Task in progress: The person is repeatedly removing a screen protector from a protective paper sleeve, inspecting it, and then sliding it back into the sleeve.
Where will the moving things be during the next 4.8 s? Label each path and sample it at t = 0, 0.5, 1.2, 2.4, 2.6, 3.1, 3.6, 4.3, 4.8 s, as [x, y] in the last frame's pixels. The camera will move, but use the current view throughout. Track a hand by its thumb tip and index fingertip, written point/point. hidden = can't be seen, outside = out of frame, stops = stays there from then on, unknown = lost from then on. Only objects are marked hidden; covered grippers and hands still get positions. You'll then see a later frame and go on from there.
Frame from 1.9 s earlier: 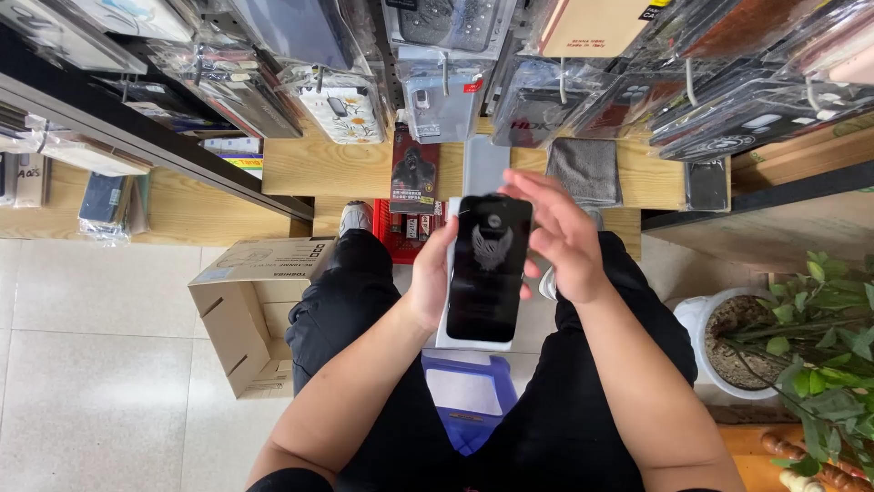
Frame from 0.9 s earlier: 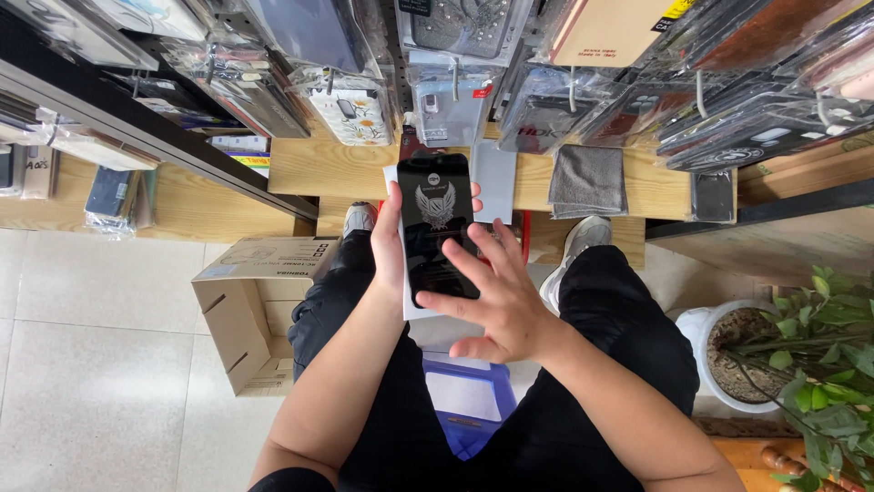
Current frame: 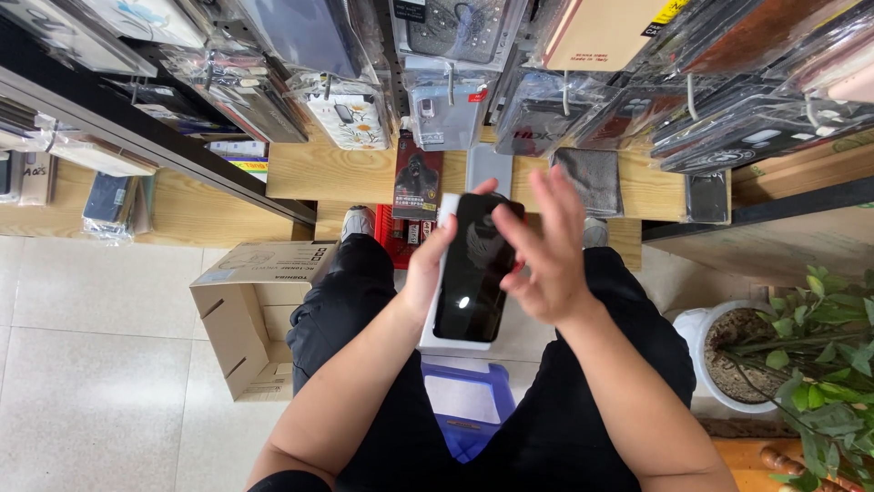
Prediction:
black glass screen protector: [478, 268] [459, 253] [459, 250] [483, 282] [485, 283] [487, 275] [484, 258] [419, 216] [405, 213]
white paper sleeve: [464, 273] [447, 260] [448, 257] [466, 285] [467, 287] [467, 279] [468, 263] [410, 233] [397, 233]
left hand: [456, 217]/[495, 183] [431, 203]/[470, 170] [428, 195]/[487, 184] [478, 225]/[515, 193] [484, 240]/[517, 205] [472, 234]/[503, 190] [459, 207]/[493, 209] [376, 176]/[430, 163] [367, 184]/[421, 161]
right hand: [504, 286]/[494, 210] [459, 326]/[429, 270] [473, 327]/[449, 256] [501, 287]/[481, 222] [509, 283]/[490, 214] [512, 256]/[511, 184] [512, 253]/[524, 179] [485, 321]/[459, 249] [492, 331]/[459, 265]

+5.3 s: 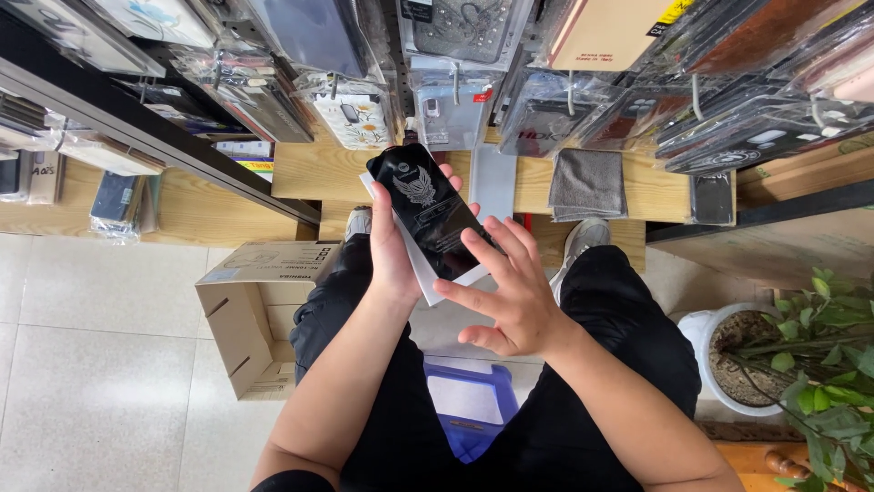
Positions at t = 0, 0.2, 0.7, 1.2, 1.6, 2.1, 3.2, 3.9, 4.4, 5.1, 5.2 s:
black glass screen protector: [427, 213] [422, 212] [415, 212] [424, 213] [438, 219] [481, 254] [533, 252] [546, 252] [542, 250] stops
white paper sleeve: [415, 238] [418, 237] [415, 242] [418, 244] [426, 247] [459, 263] [463, 242] stops
left hand: [372, 183]/[439, 167] [351, 172]/[432, 153] [354, 178]/[393, 144] [367, 180]/[391, 152] [394, 174]/[423, 157] [463, 222]/[477, 172] [478, 239]/[459, 172] [493, 235]/[466, 172] [498, 234]/[474, 180] stops
right hand: [460, 343]/[433, 288] [474, 327]/[450, 275] [491, 309]/[477, 249] [481, 319]/[465, 263] [475, 343]/[452, 286] [493, 311]/[468, 257] [571, 223]/[517, 188] [611, 208]/[511, 219] [597, 199]/[507, 207] [598, 206]/[506, 208] [595, 206]/[504, 208]

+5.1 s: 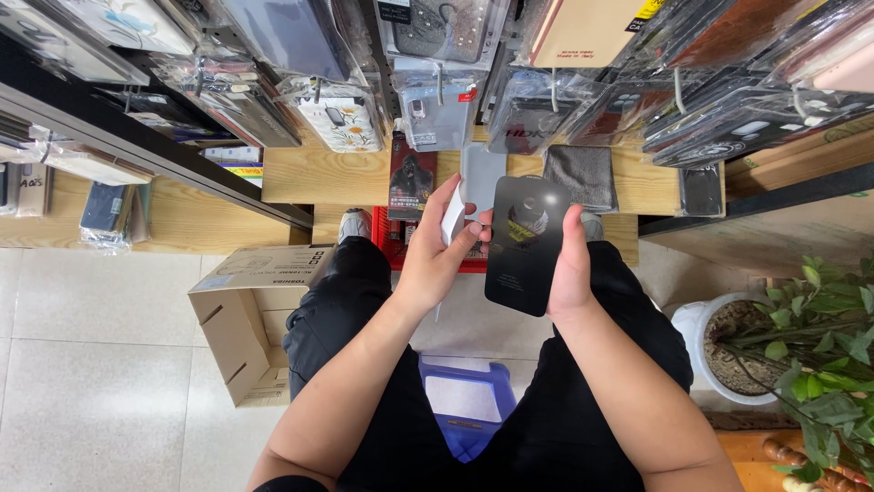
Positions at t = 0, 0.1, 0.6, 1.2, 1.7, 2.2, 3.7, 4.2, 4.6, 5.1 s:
black glass screen protector: [527, 246] [527, 246] [525, 247] [523, 248] [523, 243] [572, 219] [498, 215] hidden hidden hidden
white paper sleeve: [453, 232] [453, 233] [455, 234] [456, 235] [457, 234] [470, 222] [480, 269] [482, 268] [445, 243] [463, 246]
left hand: [486, 226]/[464, 177] [485, 228]/[463, 178] [478, 224]/[457, 175] [478, 224]/[460, 179] [481, 223]/[467, 179] [469, 219]/[479, 221] [495, 241]/[495, 241] [491, 238]/[490, 237] [423, 194]/[429, 215] [446, 202]/[447, 218]
right hand: [584, 200]/[494, 205] [581, 200]/[492, 205] [581, 210]/[487, 213] [566, 202]/[480, 209] [567, 188]/[490, 202] [645, 176]/[565, 155] [508, 237]/[512, 195] [505, 238]/[503, 204] [447, 303]/[444, 316] [457, 272]/[450, 287]

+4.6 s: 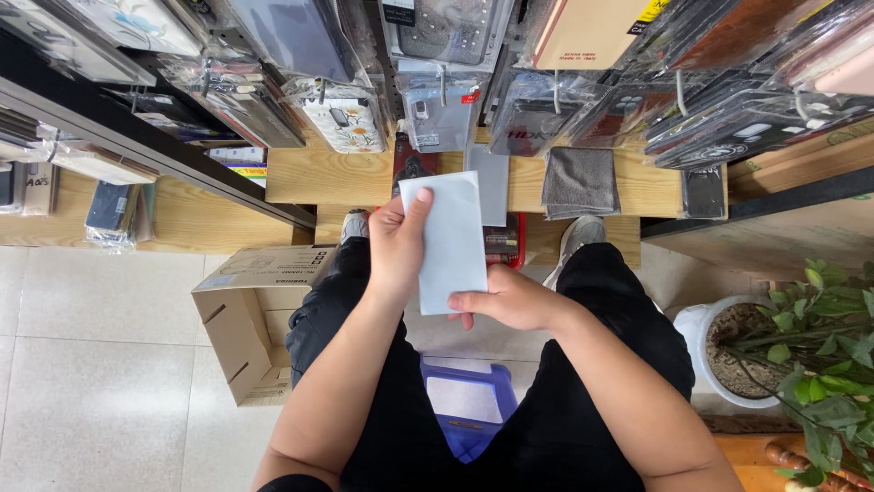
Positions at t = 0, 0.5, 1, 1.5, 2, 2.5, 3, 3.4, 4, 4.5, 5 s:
white paper sleeve: [447, 243] [466, 247] [488, 270] [474, 285] [436, 247] [445, 224] [423, 201] [415, 184] [426, 177] stops
left hand: [425, 195]/[432, 216] [448, 203]/[449, 219] [492, 233]/[472, 249] [481, 232]/[473, 251] [391, 182]/[408, 209] [440, 212]/[436, 200] [416, 193]/[399, 172] [403, 182]/[385, 164] [444, 196]/[414, 162] [447, 194]/[412, 157] [442, 219]/[413, 177]
right hand: [448, 303]/[446, 316] [459, 272]/[452, 287] [525, 214]/[517, 239] [507, 220]/[502, 246] [448, 267]/[443, 291] [458, 268]/[458, 286] [478, 275]/[478, 287] [472, 277]/[468, 267] [482, 254]/[485, 240] [488, 231]/[497, 224] [488, 215]/[514, 216]

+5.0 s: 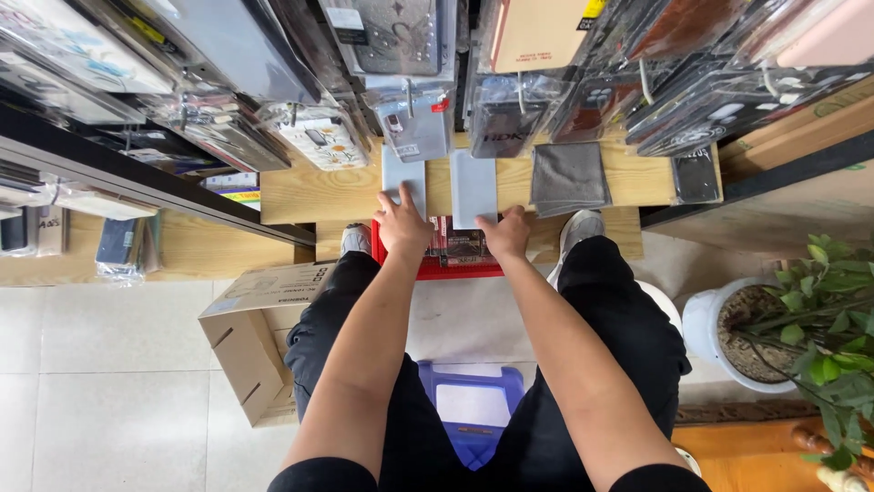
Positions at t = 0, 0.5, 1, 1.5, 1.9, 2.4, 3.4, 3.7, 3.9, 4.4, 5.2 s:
white paper sleeve: [474, 189] [477, 189] [469, 215] [430, 229] [465, 253] [442, 271] [496, 325] [510, 347] [518, 362] [504, 353] [472, 319]
black glass screen protector: hidden hidden hidden hidden hidden [437, 206] [516, 253] [542, 264] [566, 260] [540, 268] [483, 311]
left hand: [431, 226]/[399, 187] [486, 239]/[453, 201] [430, 229]/[407, 210] [413, 221]/[431, 205] [446, 249]/[463, 253] [392, 229]/[484, 238] [510, 288]/[523, 294] [496, 302]/[555, 317] [500, 308]/[567, 330] [478, 281]/[561, 308] [449, 252]/[521, 269]
right hand: [477, 218]/[504, 217] [491, 218]/[495, 222] [493, 247]/[491, 250] [461, 280]/[448, 272] [466, 306]/[458, 316] [446, 325]/[456, 343] [557, 276]/[491, 221] [582, 269]/[530, 217] [627, 227]/[575, 185] [606, 210]/[549, 185] [546, 242]/[504, 212]

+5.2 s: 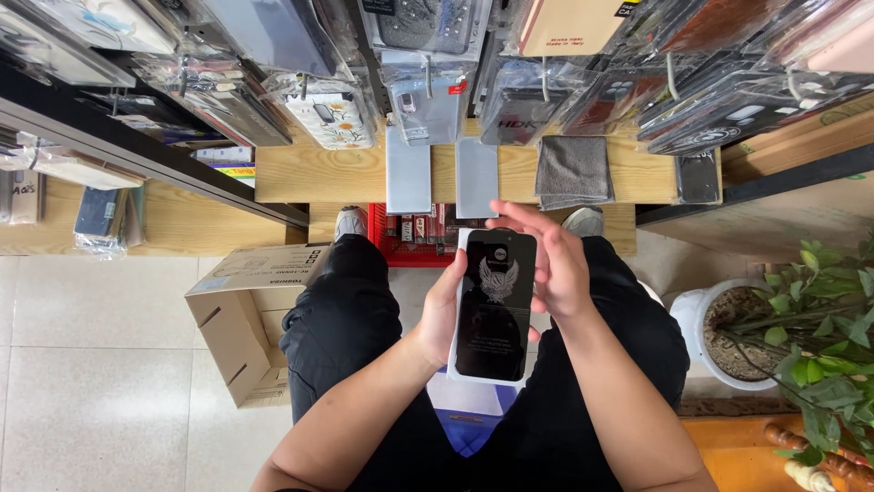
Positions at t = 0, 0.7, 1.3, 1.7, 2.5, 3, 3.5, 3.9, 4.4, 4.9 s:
white paper sleeve: [483, 312] [436, 226] [434, 230] [432, 232] [424, 223] [419, 217] [455, 240] [453, 239] [451, 239] [463, 250]
black glass screen protector: [496, 303] [471, 288] [428, 258] [467, 287] [437, 264] [452, 277] [474, 303] [437, 266] [470, 294] [477, 302]
left hand: [464, 242]/[535, 263] [430, 229]/[488, 231] [381, 211]/[461, 214] [436, 231]/[494, 235] [389, 199]/[468, 208] [417, 209]/[487, 219] [458, 245]/[507, 257] [386, 201]/[469, 214] [454, 236]/[505, 249] [468, 252]/[519, 261]
right hand: [565, 237]/[520, 203] [497, 297]/[468, 239] [444, 403]/[406, 342] [502, 285]/[497, 211] [435, 404]/[399, 339] [458, 357]/[424, 302] [509, 294]/[496, 221] [435, 405]/[399, 346] [474, 324]/[449, 261] [498, 292]/[491, 218]

